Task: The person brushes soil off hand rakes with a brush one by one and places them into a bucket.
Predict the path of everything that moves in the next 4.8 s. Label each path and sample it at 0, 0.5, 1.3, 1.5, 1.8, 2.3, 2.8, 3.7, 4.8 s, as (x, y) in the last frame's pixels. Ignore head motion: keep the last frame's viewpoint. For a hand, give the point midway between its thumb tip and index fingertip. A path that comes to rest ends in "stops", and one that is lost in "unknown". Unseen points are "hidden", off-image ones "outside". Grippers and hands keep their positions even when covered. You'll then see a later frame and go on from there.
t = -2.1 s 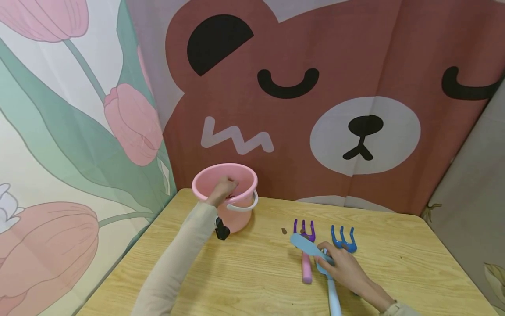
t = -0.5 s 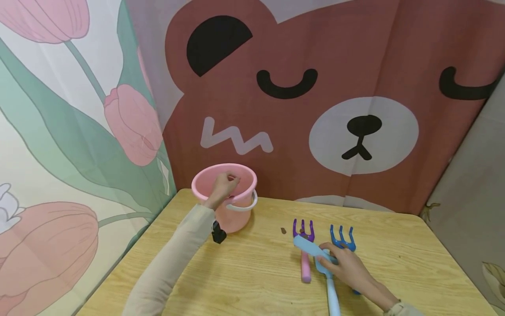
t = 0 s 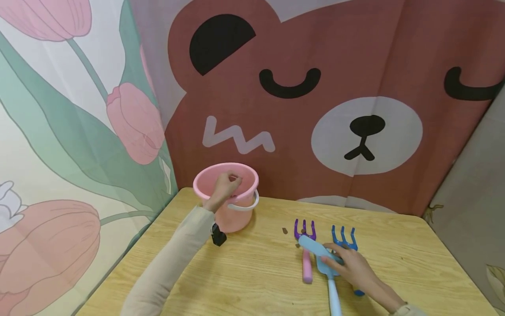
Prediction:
light blue brush: (319, 251) (322, 248) (331, 246) (330, 247) (332, 246) stops
left hand: (244, 179) (248, 179) (254, 184) (256, 185) (260, 187) (265, 195) (270, 207) (281, 227) (303, 256)
right hand: (324, 253) (328, 251) (333, 246) (332, 246) (333, 244) (337, 243) stops

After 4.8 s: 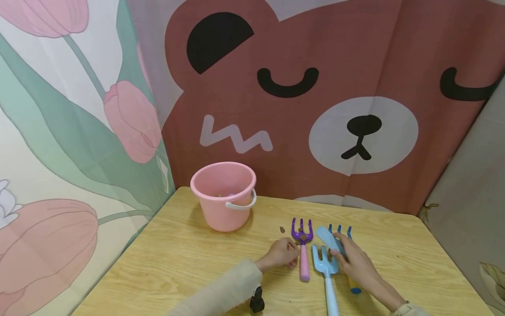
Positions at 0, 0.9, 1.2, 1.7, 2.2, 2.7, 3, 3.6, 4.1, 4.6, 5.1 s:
light blue brush: (332, 244) (332, 244) (333, 244) (331, 247) (331, 248) (333, 248) (331, 247) (331, 248) (331, 248) (328, 248) (322, 248)
purple hand rake with pink handle: (303, 248) (303, 247) (303, 247) (303, 248) (302, 248) (300, 246) (299, 245) (296, 244) (294, 243) (288, 238) (279, 236)
left hand: (301, 254) (305, 260) (306, 259) (305, 260) (305, 260) (302, 255) (301, 254) (303, 256) (301, 257) (297, 244) (289, 241)
right hand: (335, 242) (335, 242) (336, 244) (334, 246) (334, 246) (336, 247) (334, 247) (334, 248) (334, 248) (330, 248) (321, 247)

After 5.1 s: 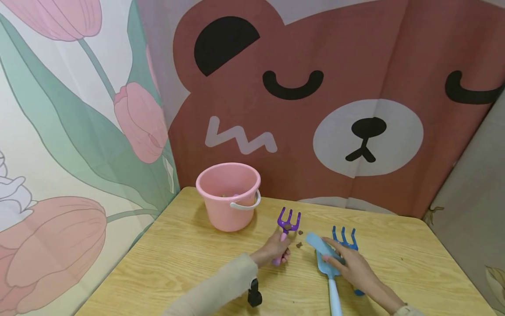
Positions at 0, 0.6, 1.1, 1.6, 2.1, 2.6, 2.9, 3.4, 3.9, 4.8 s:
light blue brush: (326, 249) (322, 243) (315, 236) (308, 234) (309, 238) (314, 233) (307, 239) (315, 235) (311, 237) (318, 236)
right hand: (325, 248) (325, 245) (316, 238) (310, 235) (311, 239) (315, 234) (311, 240) (317, 236) (313, 238) (322, 238)

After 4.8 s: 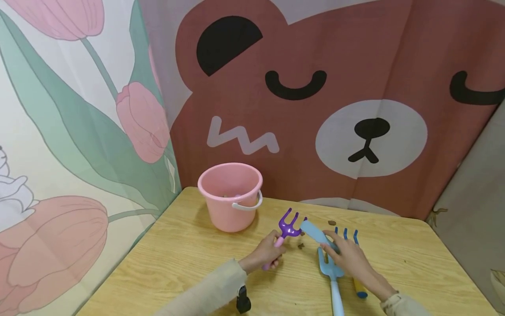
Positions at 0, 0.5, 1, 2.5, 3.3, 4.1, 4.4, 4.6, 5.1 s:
left hand: (287, 248) (289, 254) (291, 255) (289, 249) (294, 254) (296, 253) (294, 255) stops
right hand: (324, 239) (323, 241) (321, 242) (322, 242) (320, 245) (313, 242) (323, 235) (317, 239) (326, 240)

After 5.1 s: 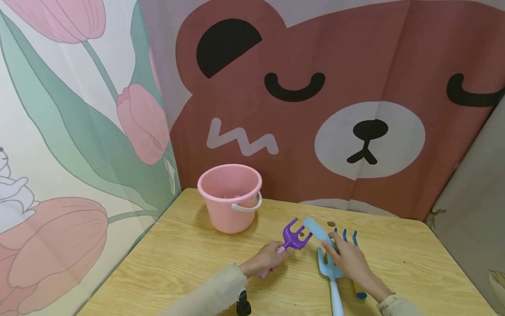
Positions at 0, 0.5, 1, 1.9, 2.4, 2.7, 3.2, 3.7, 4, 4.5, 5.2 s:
light blue brush: (322, 234) (328, 239) (328, 243) (324, 245) (324, 246) (321, 245) stops
purple hand rake with pink handle: (284, 247) (281, 240) (276, 227) (273, 206) (267, 198) (261, 194) (257, 193) (246, 188) (239, 187) (236, 184) (235, 187)
left hand: (291, 257) (287, 249) (284, 235) (279, 211) (273, 202) (268, 198) (265, 198) (255, 193) (245, 190) (241, 185) (240, 185)
right hand: (326, 240) (333, 244) (333, 248) (329, 250) (329, 252) (327, 252) stops

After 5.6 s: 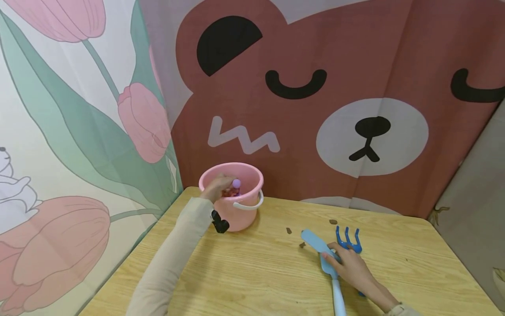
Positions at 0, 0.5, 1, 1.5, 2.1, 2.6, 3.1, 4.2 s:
light blue brush: (320, 246) (321, 246) (322, 246) (323, 246) (326, 247) (327, 250) (333, 246) (339, 253)
left hand: (241, 185) (240, 185) (242, 184) (244, 184) (244, 186) (243, 187) (246, 184) (254, 182)
right hand: (325, 251) (326, 251) (328, 251) (329, 251) (330, 253) (331, 250) (337, 249) (340, 255)

